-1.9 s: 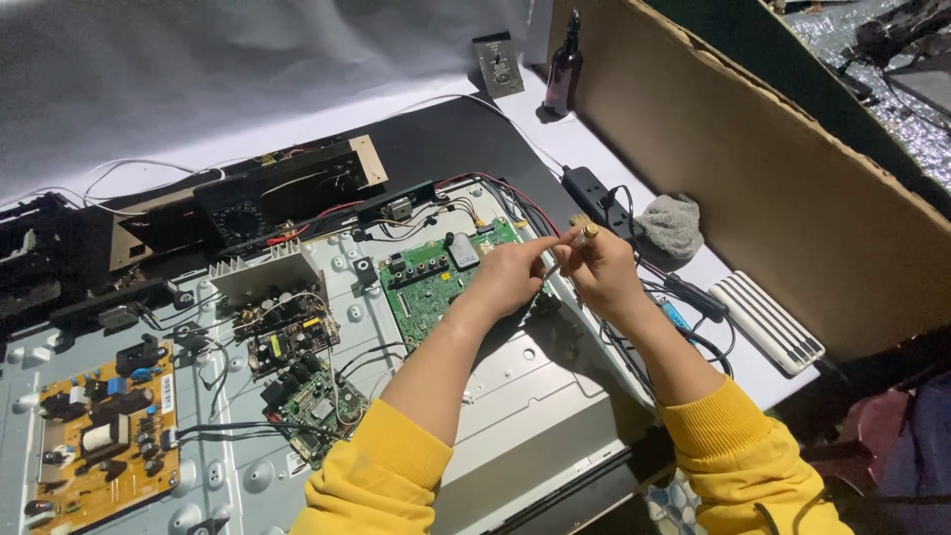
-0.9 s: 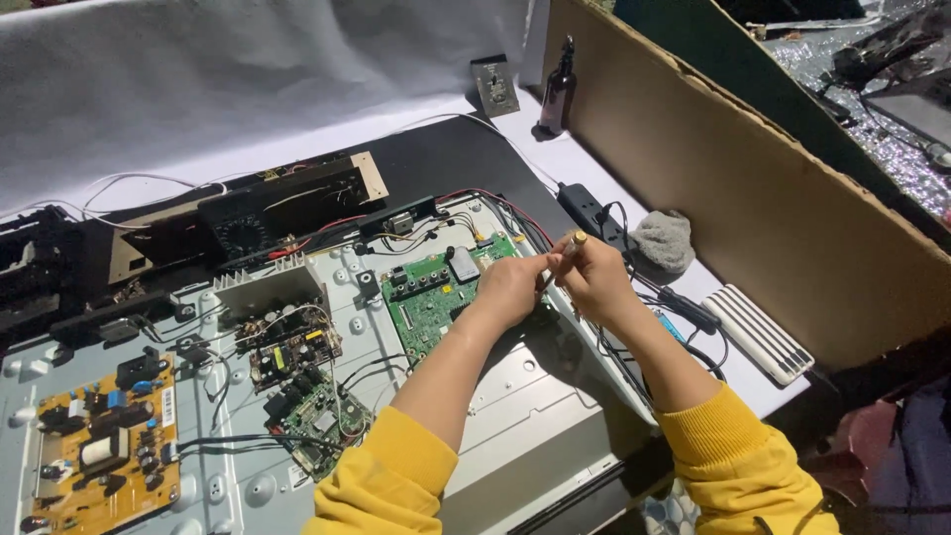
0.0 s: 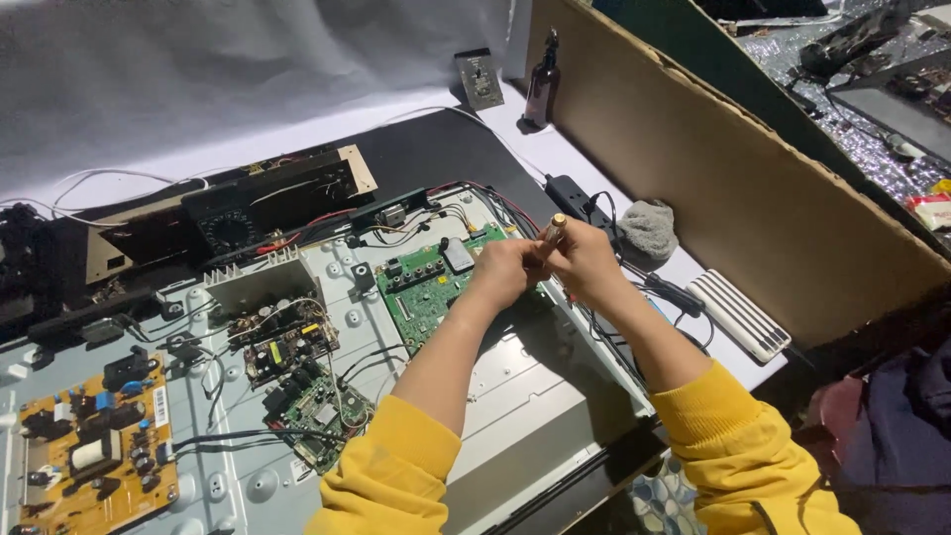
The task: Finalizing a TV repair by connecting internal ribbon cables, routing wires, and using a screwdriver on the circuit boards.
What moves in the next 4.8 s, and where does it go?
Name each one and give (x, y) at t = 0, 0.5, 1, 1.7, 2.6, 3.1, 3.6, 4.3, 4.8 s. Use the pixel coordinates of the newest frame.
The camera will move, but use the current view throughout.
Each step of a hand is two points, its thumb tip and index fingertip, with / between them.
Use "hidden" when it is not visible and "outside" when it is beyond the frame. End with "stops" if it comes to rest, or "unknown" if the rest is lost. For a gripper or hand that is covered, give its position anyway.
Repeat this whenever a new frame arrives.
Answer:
left hand: (544, 269)/(549, 259) (536, 281)/(538, 274) (528, 272)/(546, 283) (551, 264)/(551, 250) (562, 256)/(555, 232) (566, 262)/(559, 242) stops
right hand: (541, 242)/(543, 238) (547, 243)/(551, 225) (554, 238)/(550, 220) (553, 230)/(549, 206) (555, 229)/(537, 216) (560, 227)/(547, 216) (557, 221)/(549, 212) (558, 236)/(548, 217) (559, 231)/(561, 219)

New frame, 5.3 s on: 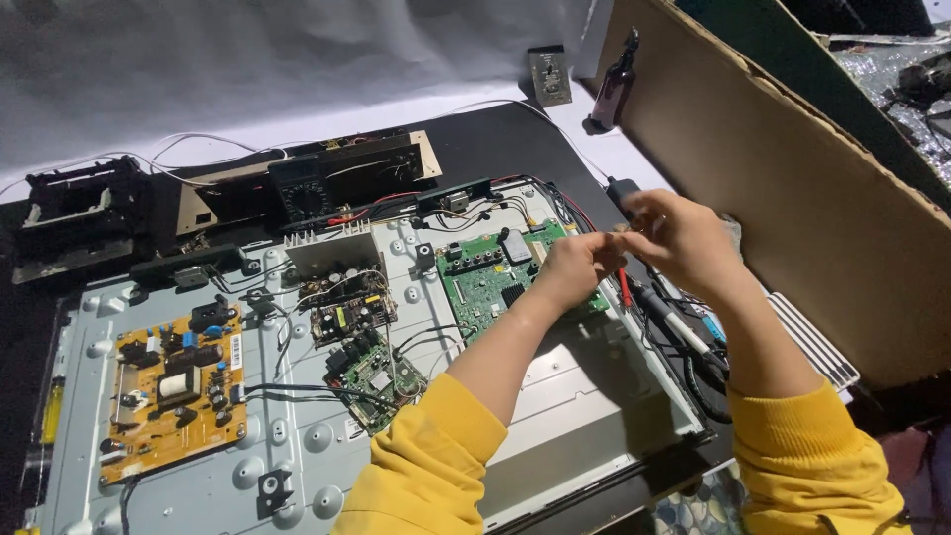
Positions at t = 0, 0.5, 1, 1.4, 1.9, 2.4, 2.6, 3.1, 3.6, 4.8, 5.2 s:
clear-handled tester screwdriver: (618, 245) (623, 241) (621, 247) (620, 240) (619, 240) (620, 252) (607, 257) (610, 257) (613, 255) (611, 400) (584, 323)
small green circuit board: (376, 383) (376, 383) (376, 383) (376, 383) (376, 383) (376, 383) hidden hidden hidden (347, 395) (353, 385)
left hand: (621, 260)/(626, 250) (621, 257)/(628, 236) (636, 260)/(629, 229) (629, 257)/(626, 231) (625, 260)/(625, 231) (571, 282)/(574, 254) (506, 322)/(508, 306) (448, 350)/(452, 346) (459, 381)/(458, 358) (346, 442)/(312, 381) (324, 371)/(315, 363)
right hand: (619, 237)/(624, 208) (637, 226)/(634, 212) (638, 229)/(636, 214) (632, 234)/(632, 214) (631, 231)/(631, 214) (633, 232)/(634, 218) (629, 227)/(631, 215) (626, 231)/(625, 219) (624, 241)/(621, 225) (606, 367)/(596, 378) (541, 312)/(528, 302)

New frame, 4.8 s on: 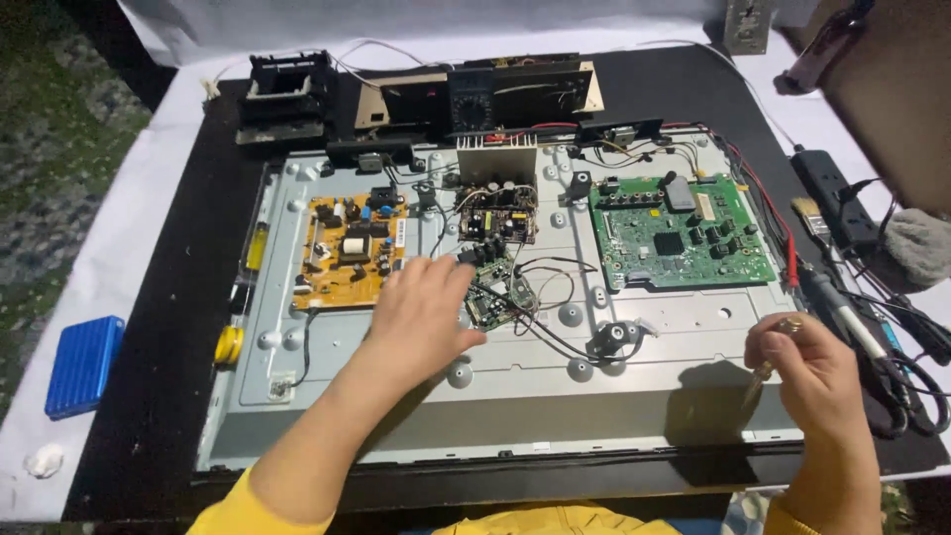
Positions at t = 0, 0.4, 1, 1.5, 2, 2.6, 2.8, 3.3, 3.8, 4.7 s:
clear-handled tester screwdriver: (764, 372) (771, 277) (505, 219) (503, 220) (530, 244) (523, 251) (526, 248) (889, 420) (749, 331) (739, 342)
left hand: (487, 335)/(468, 275) (474, 272)/(467, 263) (486, 264)/(493, 247) (455, 224)/(459, 215) (478, 235)/(483, 217) (478, 236)/(483, 221) (478, 238)/(484, 220) (416, 288)/(425, 263) (608, 316)/(607, 298) (623, 271)/(631, 252)
right hand: (768, 335)/(750, 346) (720, 257)/(706, 245) (511, 233)/(522, 227) (517, 230)/(521, 225) (519, 257)/(519, 242) (524, 266)/(527, 251) (539, 258)/(530, 234) outside/(894, 362) (726, 331)/(730, 331) (723, 333)/(729, 340)

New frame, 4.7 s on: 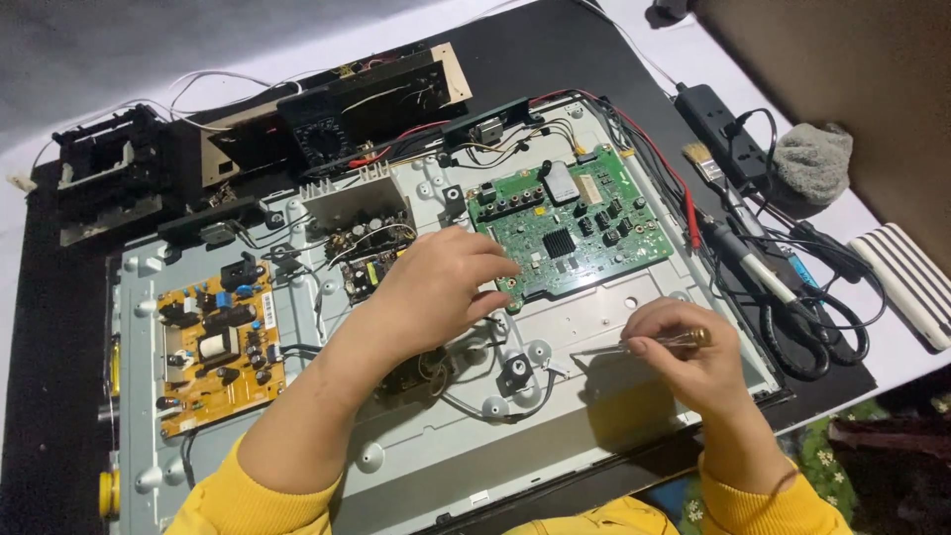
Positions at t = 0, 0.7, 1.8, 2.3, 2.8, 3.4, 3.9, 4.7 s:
clear-handled tester screwdriver: (646, 345) (648, 397) (600, 305) (568, 323) (737, 337) (778, 364) (726, 366) (563, 388)
left hand: (510, 302)/(514, 277) (488, 310)/(495, 289) (449, 253)/(464, 239) (462, 259)/(474, 244) (534, 292)/(518, 292) (517, 279)/(521, 287) (480, 359)/(467, 351) (438, 396)/(436, 381)
right hand: (629, 339)/(637, 344) (648, 395)/(648, 400) (578, 321)/(580, 312) (564, 323)/(568, 325) (729, 326)/(729, 332) (770, 352)/(776, 356) (720, 353)/(727, 358) (570, 406)/(552, 380)

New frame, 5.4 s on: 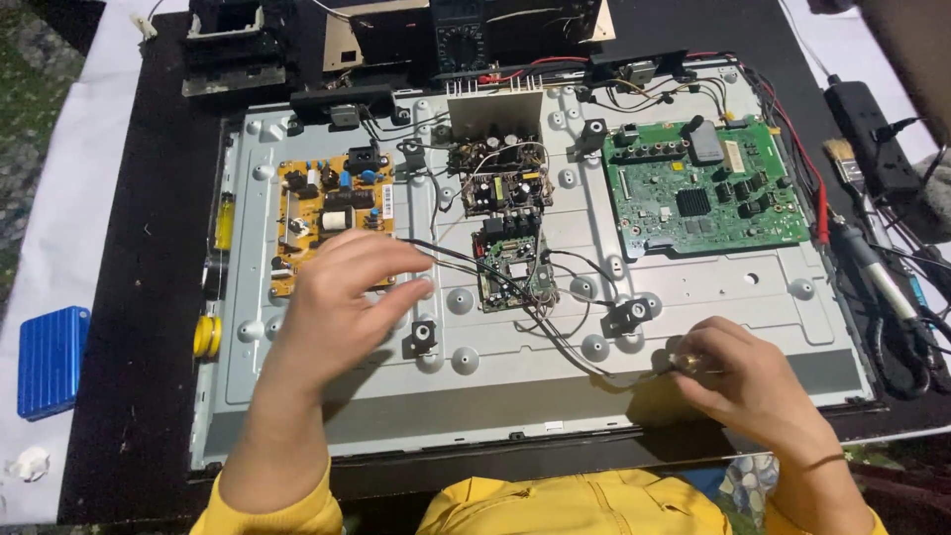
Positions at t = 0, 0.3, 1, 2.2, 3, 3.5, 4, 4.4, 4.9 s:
clear-handled tester screwdriver: (676, 366) (715, 347) outside (682, 220) (541, 234) (737, 307) (729, 291) (699, 283) (718, 289)
left hand: (421, 288)/(418, 269) (302, 307)/(295, 294) (341, 328)/(340, 314) (585, 164)/(592, 173) (531, 73)/(519, 38) (585, 140)/(588, 103) (602, 227)/(610, 192) (635, 239)/(632, 225) (641, 223)/(636, 237)
right hand: (682, 375)/(686, 361) (720, 365)/(720, 333) outside (630, 211)/(651, 204) (539, 241)/(574, 237) (724, 330)/(714, 313) (730, 306)/(713, 285) (725, 312)/(722, 295) (720, 300)/(725, 299)

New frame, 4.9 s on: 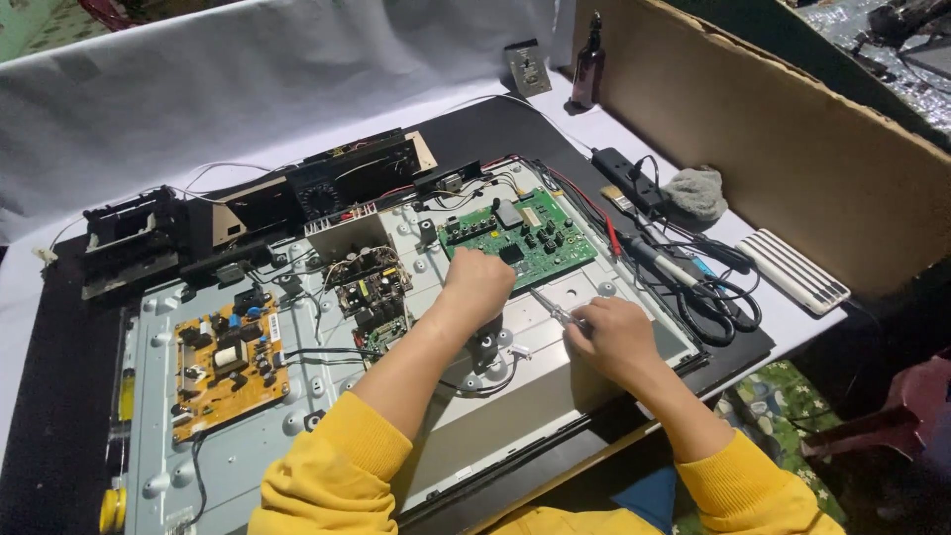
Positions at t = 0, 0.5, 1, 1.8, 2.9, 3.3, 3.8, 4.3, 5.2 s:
clear-handled tester screwdriver: (562, 314) (530, 300) (530, 306) (579, 334) (633, 312) (587, 315) (545, 318) (557, 318) (557, 318)
black cable with white connector: (443, 383) (443, 383) (443, 383) (443, 383) (443, 383) (443, 383) (443, 383) (448, 385) (415, 312)
left hand: (487, 284)/(487, 295) (488, 285)/(482, 288) (429, 269)/(426, 262) (491, 303)/(480, 290) (484, 369)/(479, 380) (480, 341)/(457, 352) (413, 312)/(399, 310) (432, 386)/(429, 371) (384, 328)/(394, 314)
right hand: (565, 321)/(572, 320) (527, 295)/(531, 293) (549, 311)/(547, 309) (611, 349)/(611, 342) (650, 342)/(648, 330) (603, 341)/(602, 333) (576, 336)/(572, 320) (528, 371)/(527, 372) (486, 288)/(477, 269)

